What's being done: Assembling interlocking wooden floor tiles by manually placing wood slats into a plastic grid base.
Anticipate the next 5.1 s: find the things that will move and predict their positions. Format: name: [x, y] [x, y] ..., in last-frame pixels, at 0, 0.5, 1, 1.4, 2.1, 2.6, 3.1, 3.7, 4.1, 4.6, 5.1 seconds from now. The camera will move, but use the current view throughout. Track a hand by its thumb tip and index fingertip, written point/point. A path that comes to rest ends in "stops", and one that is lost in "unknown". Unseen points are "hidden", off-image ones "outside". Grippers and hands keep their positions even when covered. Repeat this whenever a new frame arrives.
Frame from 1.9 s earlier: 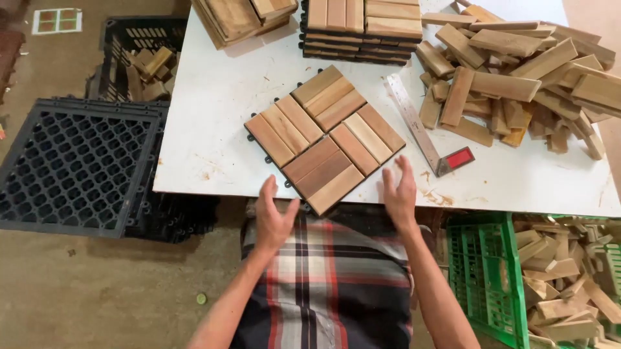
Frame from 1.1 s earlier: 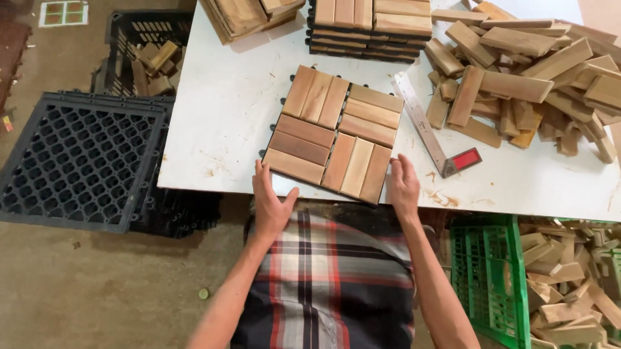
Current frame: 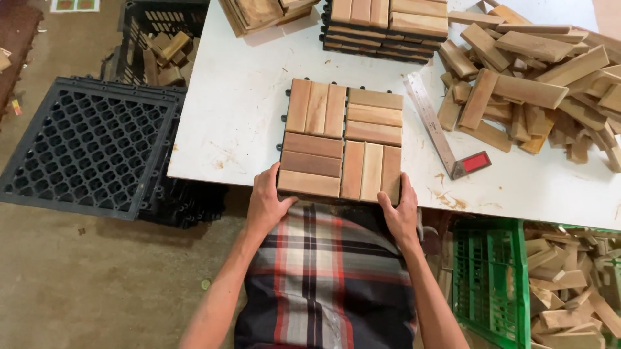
assembled wooden deck tile: [343, 141] [343, 159] [346, 159] [377, 56] outside outside outside outside outside outside outside
left hand: [296, 202]/[279, 163] [288, 196]/[271, 184] [291, 174]/[284, 170] [315, 71]/[313, 87] outside outside [342, 6]/outside [343, 5]/outside stops
right hand: [377, 193]/[404, 173] [386, 204]/[406, 192] [401, 184]/[394, 185] [432, 87]/[436, 80] outside/[439, 9] [436, 14]/[462, 1] [442, 26]/[453, 16] [441, 24]/[458, 11] stops

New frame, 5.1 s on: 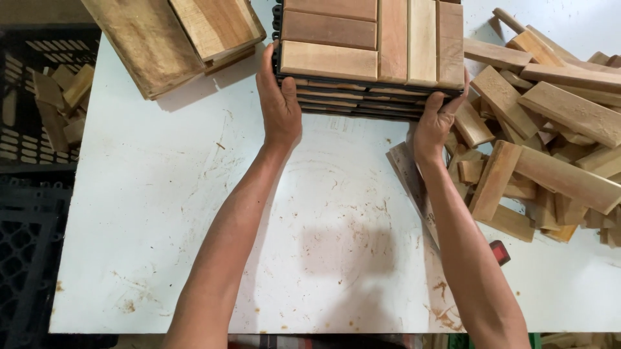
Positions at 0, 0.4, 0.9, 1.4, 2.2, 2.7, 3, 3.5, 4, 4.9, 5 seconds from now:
try square with red handle: [413, 190] [413, 190] [428, 217] [450, 269] [531, 316] stops
black plastic grid base: [16, 276] [16, 276] [16, 276] [16, 276] [16, 276] [16, 276] [16, 276] [16, 276] outside [303, 255] [297, 255]
reddish-brown wood slat: [495, 180] [495, 180] [495, 180] [495, 180] [481, 180] [408, 228] [402, 244] [400, 248] [414, 260] stops
left hand: [286, 80]/[270, 48] [294, 98]/[251, 69] [322, 172]/[304, 148] [303, 246]/[296, 232] [288, 307]/[276, 286] [280, 315]/[273, 297] [156, 328]/[139, 317] outside outside outside/[239, 345] [247, 348]/[234, 326]
right hand: [442, 94]/[468, 71] [429, 97]/[464, 74] [400, 150]/[430, 128] [412, 269]/[411, 246] [459, 213]/[487, 190] [401, 264]/[413, 234] [400, 275]/[411, 253] [389, 277]/[405, 251] [388, 305]/[400, 272] [352, 325]/[370, 292] [359, 314]/[369, 287]

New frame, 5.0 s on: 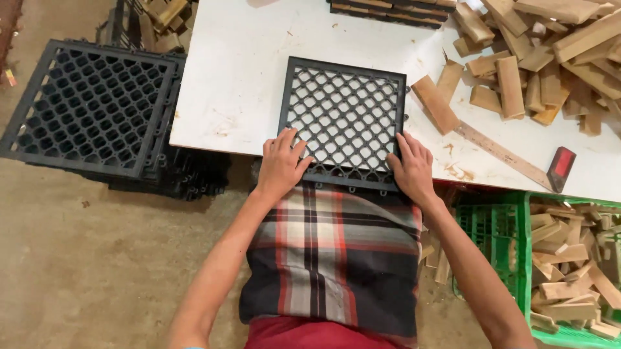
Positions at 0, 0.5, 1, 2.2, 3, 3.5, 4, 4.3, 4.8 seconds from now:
stack of wooden deck tiles: [390, 11] [390, 11] [390, 11] outside outside outside outside hidden hidden
black plastic grid base: [343, 121] [343, 109] [327, 120] [324, 116] [324, 116] [324, 116] [323, 117] [327, 117] [348, 112]
reddish-brown wood slat: [435, 105] [435, 105] [435, 105] [435, 105] [435, 105] [435, 105] [432, 110] [433, 117] [376, 128]
left hand: [313, 157]/[304, 145] [313, 148]/[308, 130] [277, 109]/[274, 113] [345, 12]/outside outside [335, 66]/[320, 39] [272, 105]/[263, 90] [271, 111]/[266, 100] [293, 111]/[285, 100]
right hand: [389, 156]/[398, 134] [392, 150]/[406, 127] [382, 117]/[392, 101] [422, 24]/outside [458, 27]/[476, 12] [447, 32]/[475, 19] [412, 113]/[445, 87] [413, 139]/[441, 119] [389, 154]/[390, 133]

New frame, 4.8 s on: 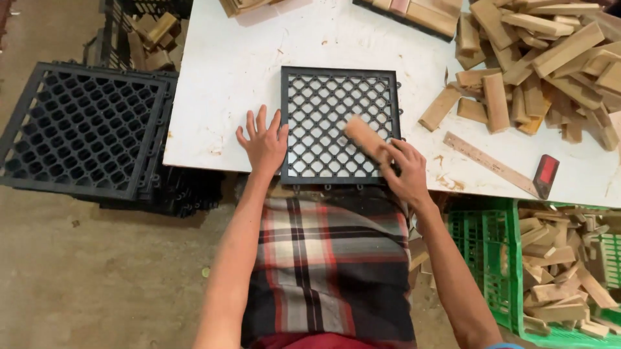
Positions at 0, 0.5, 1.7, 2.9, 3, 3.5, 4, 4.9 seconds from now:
reddish-brown wood slat: [369, 140] [351, 155] [306, 171] [317, 174] [314, 173] [315, 169] [313, 172] [316, 168]
tan wood slat: [440, 108] [440, 108] [440, 108] [439, 111] [434, 111] [317, 148] [317, 153] [313, 152]
left hand: [287, 125]/[279, 114] [286, 124]/[278, 113] [282, 123]/[278, 113] [314, 189]/[309, 163] [315, 188]/[307, 163] [321, 182]/[288, 134] [311, 189]/[290, 138] [330, 182]/[322, 146]
right hand: [382, 164]/[382, 144] [370, 173]/[372, 152] [299, 212]/[297, 193] [425, 123]/[449, 111] [426, 130]/[447, 114] [339, 156]/[335, 143] [324, 187]/[337, 146] [341, 180]/[343, 152]

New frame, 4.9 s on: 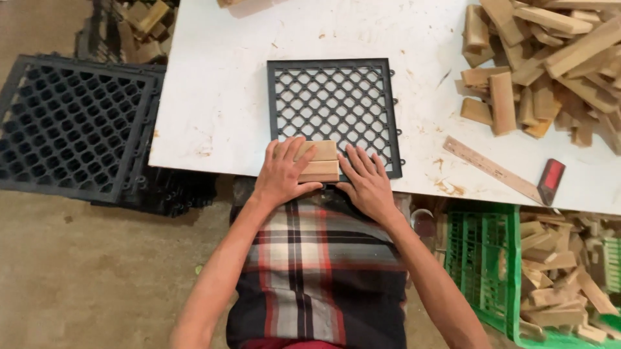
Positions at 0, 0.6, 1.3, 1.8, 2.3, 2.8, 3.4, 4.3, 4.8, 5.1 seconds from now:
reddish-brown wood slat: [309, 172] [312, 172] [310, 169] [291, 167] [288, 169] [289, 168] [287, 172] [288, 169] [286, 171] [284, 172]
tan wood slat: [309, 151] [316, 151] [311, 149] [291, 148] [288, 149] stops
light brown wood slat: [503, 102] [508, 102] [428, 121] [379, 146] [348, 169] [352, 169] stops
golden-brown wood slat: [476, 111] [476, 111] [476, 111] [476, 111] [476, 111] [476, 111] [476, 111] [365, 137] [352, 155] [350, 164]
left hand: [323, 186]/[316, 149] [324, 184]/[318, 149] [322, 182]/[316, 146] [305, 182]/[298, 146] [302, 182]/[298, 146] [303, 183]/[296, 148] [334, 188]/[331, 159] [339, 178]/[331, 144] [334, 170]/[328, 141] [340, 179]/[322, 148]
right hand: [334, 185]/[338, 155] [482, 122]/[512, 106] [431, 142]/[435, 108] [372, 157]/[384, 133] [336, 182]/[341, 154] [377, 181]/[386, 157] [377, 178]/[381, 156] [362, 155]/[371, 129] [357, 171]/[373, 143] [356, 179]/[370, 148]

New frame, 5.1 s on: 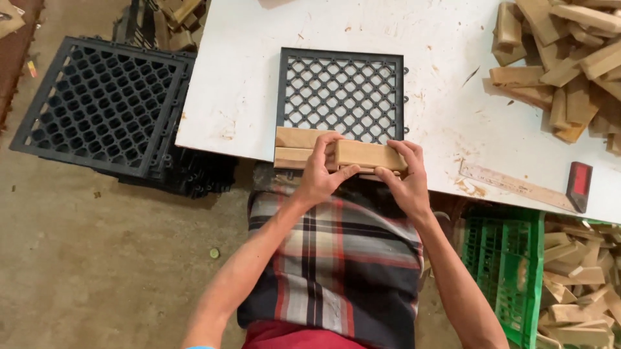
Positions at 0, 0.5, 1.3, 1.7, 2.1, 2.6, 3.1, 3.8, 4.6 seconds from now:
reddish-brown wood slat: [305, 159] [305, 159] [305, 162] [305, 160] [306, 160] [310, 162] [315, 162] [318, 160] [308, 158]
tan wood slat: [307, 138] [307, 138] [305, 141] [306, 139] [308, 139] [312, 142] [318, 140] [323, 137] [310, 137]
golden-brown wood slat: [370, 156] [359, 171] [369, 145] [371, 144] [370, 143] [372, 144] [364, 142] stops
tan wood slat: [517, 76] [517, 76] [517, 76] [517, 76] [517, 76] [517, 76] [517, 76] [516, 76] [365, 147]
left hand: [359, 169]/[343, 137] [331, 156]/[335, 154] [335, 141]/[331, 130] [334, 141]/[334, 128] [309, 151]/[301, 124] [303, 150]/[301, 127] [307, 150]/[305, 129] [308, 148]/[307, 126] [342, 145]/[345, 142]
right hand: [374, 171]/[391, 140] [358, 206]/[372, 164] [391, 151]/[400, 131] [320, 177]/[337, 142] [342, 181]/[372, 142] [312, 190]/[332, 145] [428, 157]/[455, 133] [487, 77]/[498, 67] [401, 150]/[394, 139]

